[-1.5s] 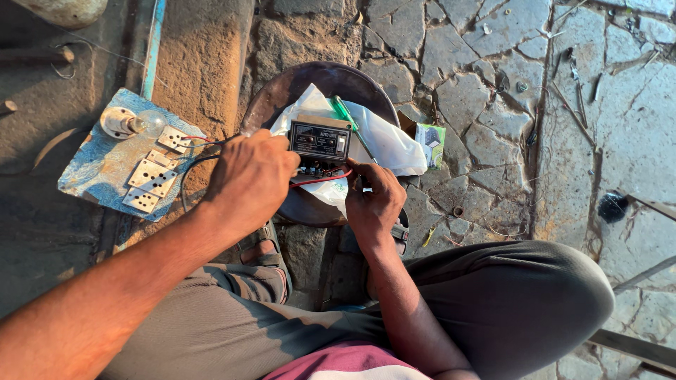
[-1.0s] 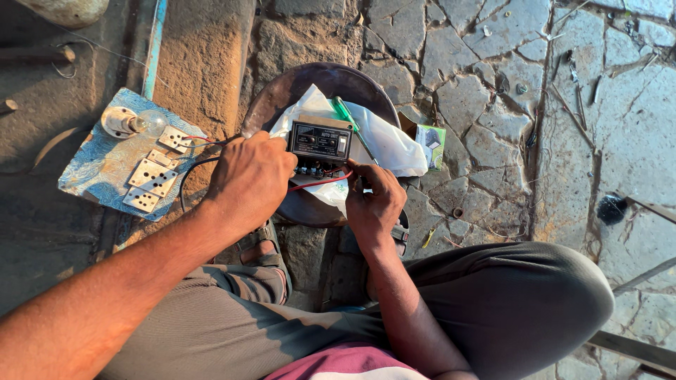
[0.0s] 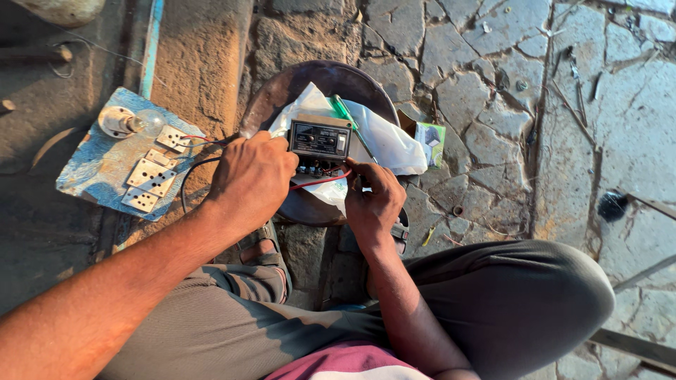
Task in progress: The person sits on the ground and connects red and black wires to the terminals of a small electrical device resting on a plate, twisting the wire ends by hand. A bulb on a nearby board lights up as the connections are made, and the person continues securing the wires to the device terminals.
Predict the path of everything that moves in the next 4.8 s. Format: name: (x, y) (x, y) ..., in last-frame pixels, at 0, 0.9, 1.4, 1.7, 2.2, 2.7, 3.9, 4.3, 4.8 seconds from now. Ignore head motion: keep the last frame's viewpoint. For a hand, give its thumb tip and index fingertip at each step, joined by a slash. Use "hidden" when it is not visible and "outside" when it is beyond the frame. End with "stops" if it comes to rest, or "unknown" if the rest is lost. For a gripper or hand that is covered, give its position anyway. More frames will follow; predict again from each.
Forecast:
left hand: (287, 164)/(283, 172) (285, 163)/(283, 170) (285, 160)/(283, 168) (295, 163)/(291, 171) stops

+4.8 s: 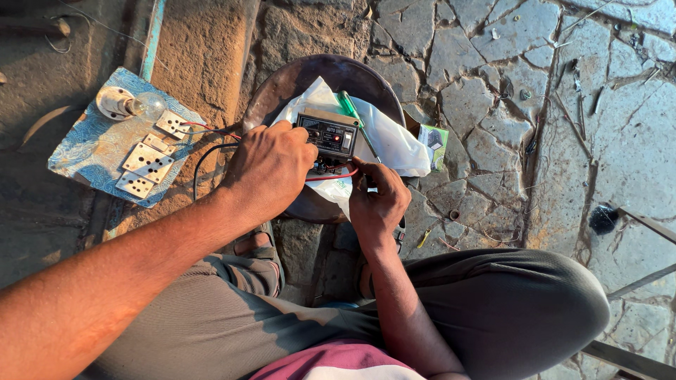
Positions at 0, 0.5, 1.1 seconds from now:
left hand: (304, 157)/(296, 165) (303, 160)/(301, 165) (321, 152)/(311, 162)

